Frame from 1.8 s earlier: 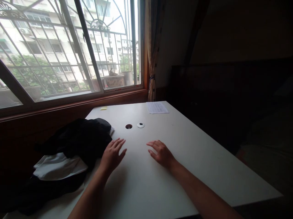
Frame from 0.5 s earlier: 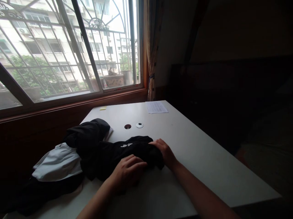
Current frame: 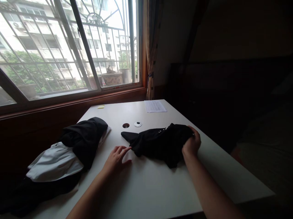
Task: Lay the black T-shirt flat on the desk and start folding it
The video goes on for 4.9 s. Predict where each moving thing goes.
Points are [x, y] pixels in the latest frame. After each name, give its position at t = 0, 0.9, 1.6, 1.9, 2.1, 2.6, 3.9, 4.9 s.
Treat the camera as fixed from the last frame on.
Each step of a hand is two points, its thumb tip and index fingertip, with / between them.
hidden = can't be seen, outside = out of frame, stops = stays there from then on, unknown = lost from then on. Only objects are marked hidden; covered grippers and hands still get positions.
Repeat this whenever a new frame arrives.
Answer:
black T-shirt with white lettering: [160, 143] [166, 139] [164, 143] [160, 148] [161, 145] [160, 157] [156, 159] [158, 168]
left hand: [129, 160]/[131, 148] [133, 159]/[135, 144] [134, 160]/[134, 143] [132, 156]/[135, 146] [132, 156]/[137, 151] [132, 156]/[137, 150] [110, 147]/[113, 146] [111, 147]/[114, 141]
right hand: [188, 134]/[188, 126] [153, 157]/[154, 155] [143, 156]/[143, 155] [138, 175]/[130, 174] [139, 163]/[132, 164] [134, 143]/[129, 145] [154, 134]/[156, 134] [166, 137]/[166, 132]

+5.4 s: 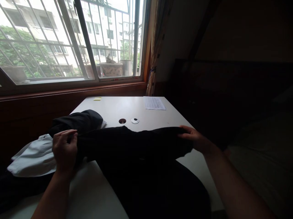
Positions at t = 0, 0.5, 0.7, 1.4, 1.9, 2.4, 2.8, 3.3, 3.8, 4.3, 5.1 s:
black T-shirt with white lettering: [146, 169] [152, 170] [152, 170] [146, 173] [138, 177] [143, 179] [147, 181] [145, 180] [143, 179] [142, 181] [135, 183]
left hand: [79, 134]/[79, 131] [116, 152]/[119, 150] [120, 155]/[123, 150] [108, 145]/[108, 139] [107, 146]/[104, 137] [108, 145]/[106, 138] [108, 144]/[105, 138] [107, 146]/[107, 140] [104, 141]/[103, 142] [97, 144]/[93, 147] [120, 146]/[124, 141]
right hand: [177, 134]/[174, 132] [162, 128]/[162, 129] [160, 146]/[160, 146] [165, 171]/[162, 162] [153, 189]/[148, 164] [184, 179]/[173, 164] [201, 172]/[194, 162] [162, 141]/[161, 140] [161, 131]/[158, 129] [160, 133]/[159, 132] [155, 127]/[156, 122]

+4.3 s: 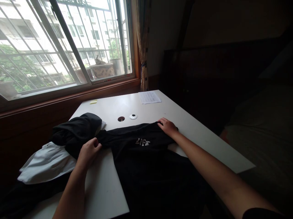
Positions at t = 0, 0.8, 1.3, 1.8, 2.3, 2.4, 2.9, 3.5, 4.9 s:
black T-shirt with white lettering: [147, 170] [141, 172] [139, 169] [137, 158] stops
left hand: [100, 144]/[97, 147] [122, 142]/[125, 136] [118, 126]/[118, 128] [114, 120]/[113, 118] [122, 129]/[124, 126] [125, 130]/[124, 124] [125, 129]/[123, 122] unknown
right hand: [158, 124]/[157, 123] [152, 119]/[152, 114] [160, 129]/[158, 125] [156, 113]/[154, 111] [144, 120]/[142, 120] [141, 125]/[139, 122] [149, 119]/[147, 117] [161, 123]/[160, 120] [177, 122]/[178, 121]

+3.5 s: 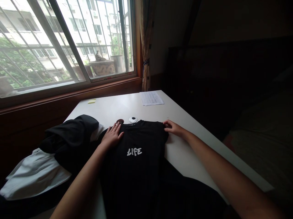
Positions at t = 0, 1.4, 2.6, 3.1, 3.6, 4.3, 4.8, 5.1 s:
right hand: [164, 129]/[162, 125] [181, 129]/[182, 127] [161, 128]/[159, 123] [180, 123]/[177, 121] [181, 135]/[181, 129] [180, 136]/[183, 139] [183, 134]/[184, 135] [186, 133]/[186, 133]

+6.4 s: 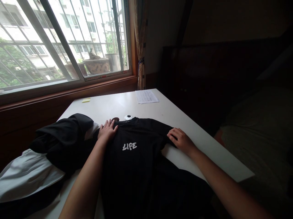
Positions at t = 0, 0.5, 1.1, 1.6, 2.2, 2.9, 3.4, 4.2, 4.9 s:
black T-shirt with white lettering: [132, 166] [132, 166] [132, 166] [136, 167] [152, 167] [143, 165] [140, 166] stops
right hand: [169, 135]/[168, 136] [169, 137]/[167, 134] [171, 136]/[167, 129] [178, 133]/[172, 127] [190, 128]/[184, 120] [139, 131]/[138, 124] [138, 131]/[137, 124] unknown

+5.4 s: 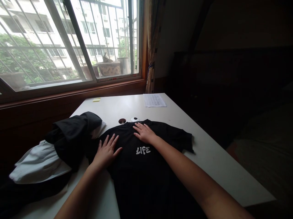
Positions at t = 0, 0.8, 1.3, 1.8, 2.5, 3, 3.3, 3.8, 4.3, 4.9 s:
black T-shirt with white lettering: [143, 169] [144, 168] [144, 168] [144, 166] stops
right hand: [134, 134]/[133, 127] [135, 134]/[134, 127] [137, 133]/[133, 129] [146, 122]/[148, 121] [147, 121]/[147, 117] [148, 119]/[149, 120] [143, 126]/[143, 126] [141, 131]/[138, 126] [143, 134]/[140, 127] [152, 131]/[149, 124]

